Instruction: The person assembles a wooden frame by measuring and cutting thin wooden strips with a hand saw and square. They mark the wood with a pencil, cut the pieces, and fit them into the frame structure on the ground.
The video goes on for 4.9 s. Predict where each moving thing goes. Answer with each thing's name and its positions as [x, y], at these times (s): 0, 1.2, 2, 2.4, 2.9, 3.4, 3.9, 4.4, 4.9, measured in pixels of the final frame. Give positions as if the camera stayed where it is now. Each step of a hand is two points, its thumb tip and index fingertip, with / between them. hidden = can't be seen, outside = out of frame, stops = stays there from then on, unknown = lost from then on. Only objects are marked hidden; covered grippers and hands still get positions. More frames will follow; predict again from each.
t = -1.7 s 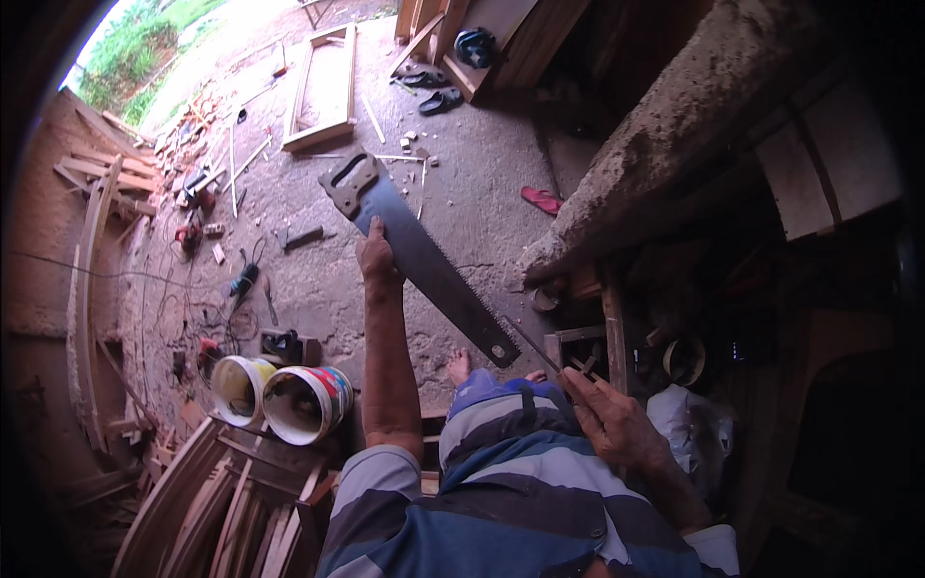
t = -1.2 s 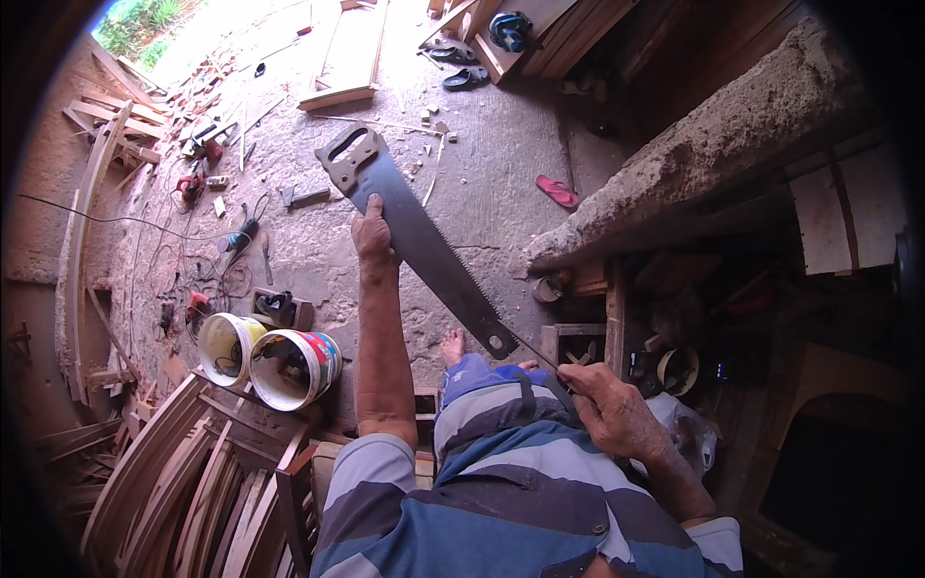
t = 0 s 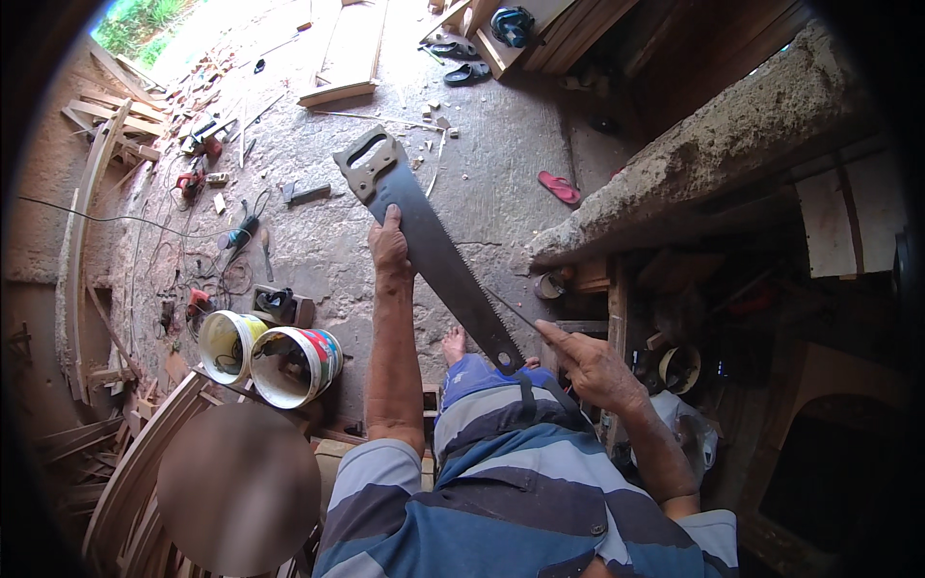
hand saw with wooden handle: [425, 243] [437, 246] [440, 246] [445, 246] [442, 242] [447, 241] [450, 242] [453, 241] [446, 222]
metal file with wooden handle: [538, 329] [528, 316] [516, 290] [512, 294] [507, 276] [498, 247] [494, 217] [514, 184] [634, 222]
left hand: [393, 205]/[400, 201] [409, 207]/[417, 204] [415, 211]/[425, 205] [418, 213]/[429, 207] [419, 214]/[427, 207] [424, 216]/[431, 208] [428, 218]/[437, 211] [430, 217]/[440, 210] [413, 223]/[419, 205]
right hand: [556, 359]/[540, 322] [551, 343]/[531, 310] [531, 310]/[514, 279] [529, 311]/[511, 279] [523, 294]/[507, 263] [510, 263]/[496, 235] [506, 232]/[494, 208] [518, 196]/[515, 175] [662, 211]/[598, 194]

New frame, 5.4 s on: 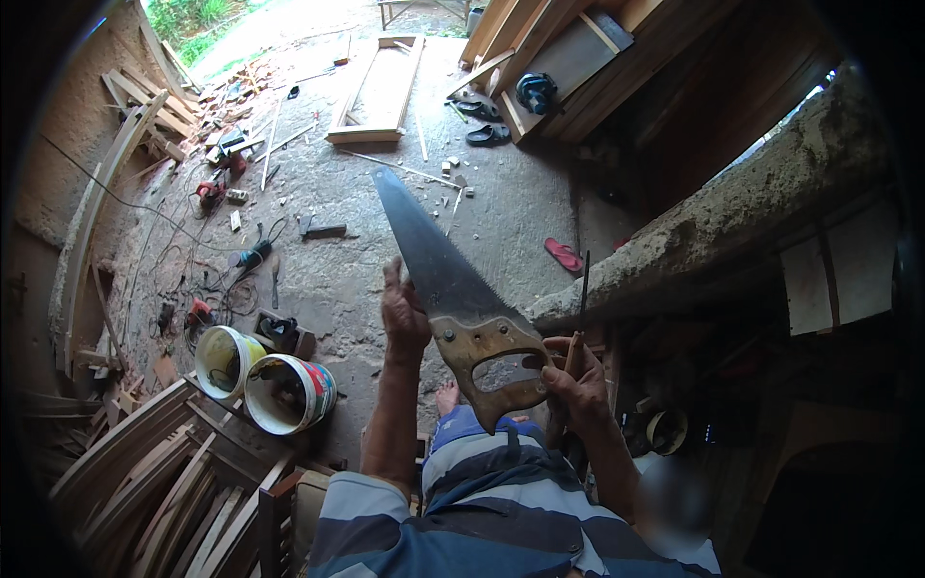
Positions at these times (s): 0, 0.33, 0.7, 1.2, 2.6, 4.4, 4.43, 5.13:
hand saw with wooden handle: [451, 292] [443, 306] [454, 330] [463, 334] [483, 323] [488, 317] [489, 318] [453, 324]
metal file with wooden handle: [578, 337] [548, 359] [531, 400] [530, 399] [534, 309] [517, 213] [518, 210] [570, 166]
left hand: [410, 266]/[413, 252] [422, 274]/[425, 263] [438, 299]/[440, 286] [454, 309]/[456, 295] [475, 306]/[478, 290] [480, 318]/[481, 296] [481, 318]/[482, 296] [438, 341]/[450, 316]
right hand: [546, 368]/[546, 340] [556, 388]/[551, 349] [548, 422]/[532, 393] [549, 420]/[531, 392] [546, 334]/[532, 303] [522, 227]/[513, 209] [523, 219]/[514, 205] [570, 173]/[552, 164]

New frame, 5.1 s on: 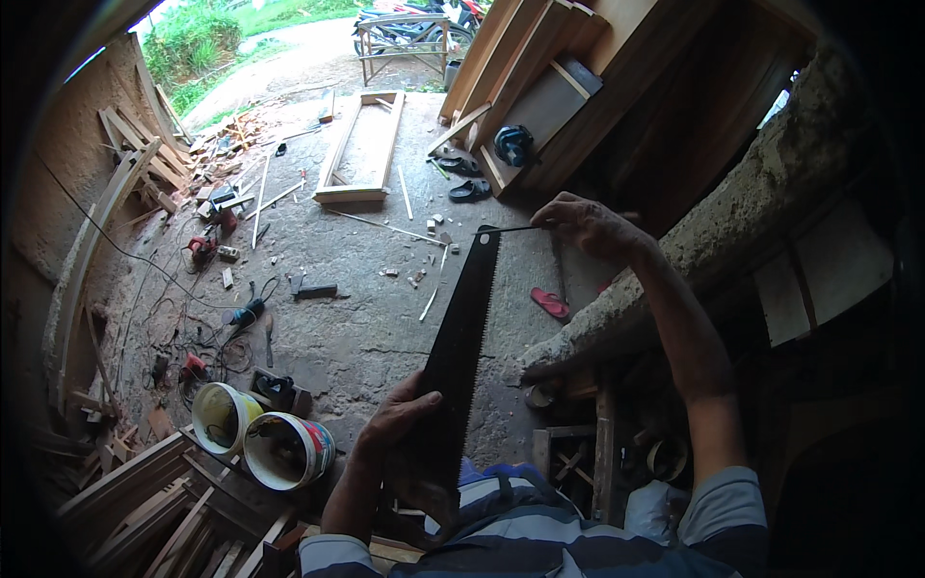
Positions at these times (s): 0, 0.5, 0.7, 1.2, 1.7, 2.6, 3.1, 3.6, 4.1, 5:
hand saw with wooden handle: [451, 379] [452, 384] [454, 385] [454, 383] [454, 381] [453, 387] [431, 384] [361, 391] [389, 428] [452, 410]
metal file with wooden handle: [549, 224] [561, 217] [546, 244] [543, 270] [536, 301] [521, 387] [515, 425] [573, 456] [594, 429] hidden
left hand: [438, 395]/[447, 371] [439, 408]/[447, 381] [441, 408]/[449, 381] [440, 405]/[448, 378] [442, 401]/[451, 376] [447, 392]/[456, 369] [421, 387]/[425, 370] [360, 364]/[365, 366] [393, 407]/[397, 409] [454, 381]/[459, 383]
right hand: [549, 230]/[533, 223] [551, 229]/[538, 222] [538, 254]/[527, 251] [534, 273]/[527, 275] [530, 312]/[523, 316] [519, 397]/[507, 406] [511, 444]/[494, 449] [585, 435]/[600, 427] [629, 408]/[629, 406] [820, 340]/[828, 334]

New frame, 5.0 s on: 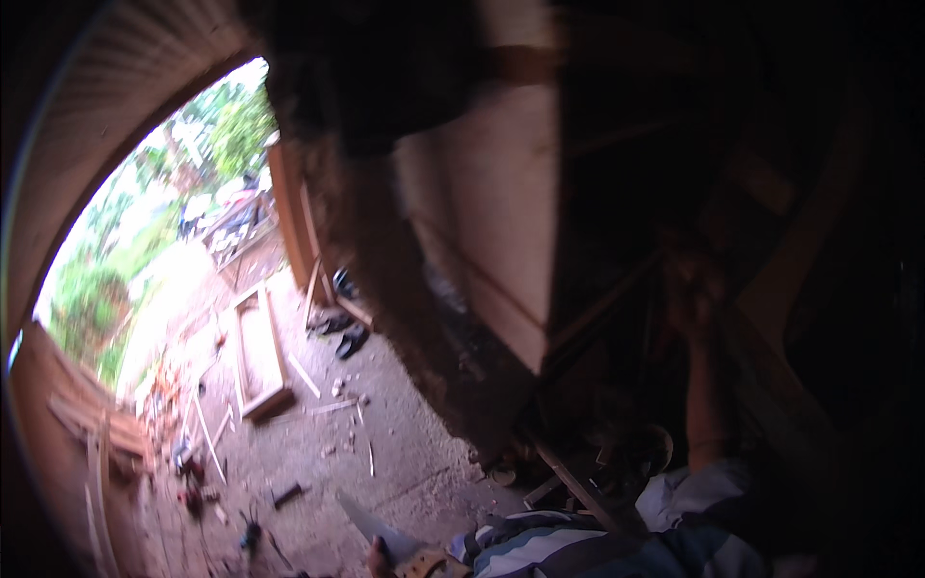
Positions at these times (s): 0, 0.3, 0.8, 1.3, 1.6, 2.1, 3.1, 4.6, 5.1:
hand saw with wooden handle: [396, 546] [409, 553] [370, 546] [285, 492] [253, 467] [205, 423] [264, 375] [224, 330] [261, 346]
left hand: [380, 525]/[390, 523] [384, 544]/[395, 540] [340, 532]/[349, 531] [263, 485]/[261, 479] [245, 467]/[243, 464] [211, 482]/[221, 485] [164, 450]/[169, 452] [171, 358]/[173, 362] [207, 369]/[203, 366]
right hand: [663, 265]/[667, 249] [660, 220]/[659, 208] [696, 277]/[697, 268] [432, 469]/[437, 452] [287, 484]/[260, 469] [226, 436]/[209, 423] [256, 388]/[262, 380] [206, 350]/[210, 349] [248, 366]/[249, 363]

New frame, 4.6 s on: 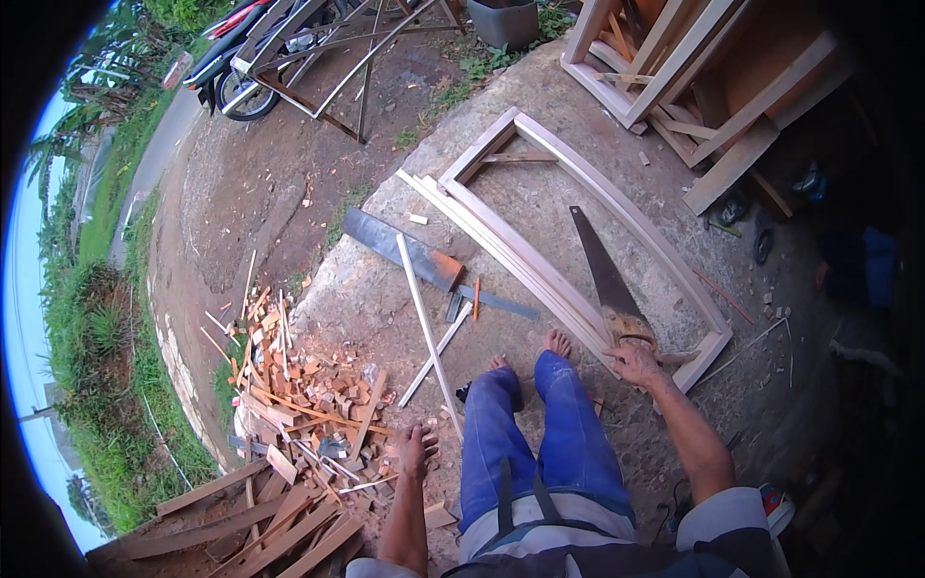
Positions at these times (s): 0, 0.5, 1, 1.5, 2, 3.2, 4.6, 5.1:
hand saw with wooden handle: [610, 283] [602, 256] [588, 246] stops
long thin pale wooden strip: [429, 340] [429, 340] [421, 302] [482, 245] [518, 240] [591, 299] [577, 294] [549, 261]
orange pencil: [477, 299] [477, 299] [477, 299] [477, 299] [479, 287] [617, 332] [625, 351] [634, 356]
left hand: [418, 425]/[421, 422] [434, 344]/[410, 341] [431, 317]/[423, 307] [453, 267]/[462, 245] [493, 243]/[510, 229] [511, 230]/[512, 222] [532, 257]/[534, 246] [482, 181]/[453, 180]
right hand: [612, 368]/[605, 353] [617, 315]/[608, 305] [598, 285]/[592, 277] [479, 306]/[469, 302] [490, 295]/[482, 291] [619, 332]/[620, 329] [626, 355]/[630, 351] [637, 362]/[642, 354]

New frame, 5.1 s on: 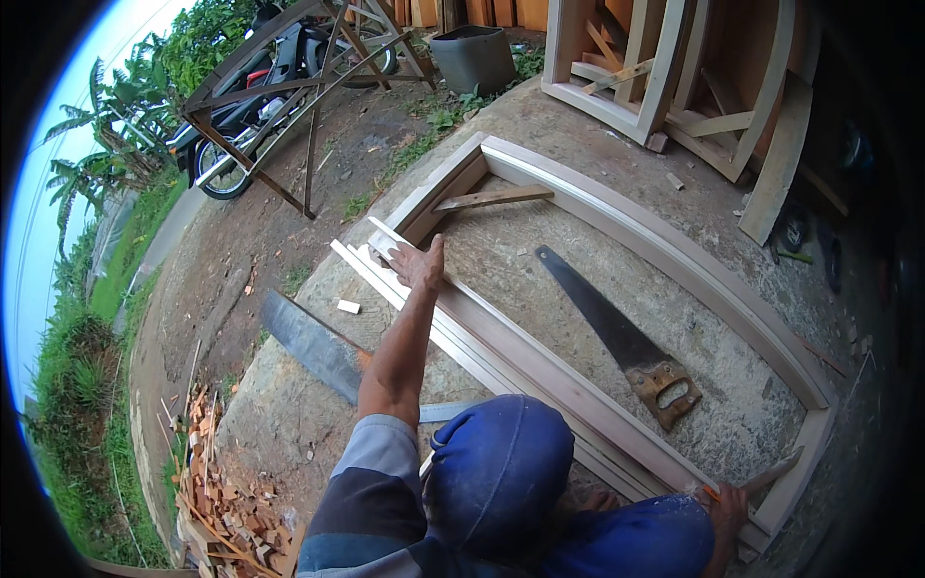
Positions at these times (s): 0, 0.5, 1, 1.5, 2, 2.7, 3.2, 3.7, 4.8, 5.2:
long thin pale wooden strip: [556, 361] [523, 337] [524, 354] [542, 369] [489, 313] [477, 303] [474, 300] [473, 299] [476, 301] [488, 308]
orange pencil: [711, 493] [669, 391] [588, 258] [485, 244] [460, 223] [439, 255] [429, 255] [426, 254] [422, 251] [517, 311]
left hand: [439, 242]/[397, 245] [431, 260]/[398, 250] [426, 270]/[393, 258] [426, 262]/[387, 256] [436, 270]/[403, 259] stops
right hand: [713, 498]/[721, 484] [730, 471]/[737, 454] [570, 264]/[570, 266] [495, 257]/[496, 251] [466, 231]/[471, 227] [448, 261]/[445, 257] [428, 261]/[425, 256] [422, 258]/[418, 254] [425, 253]/[420, 248] [508, 321]/[511, 311]

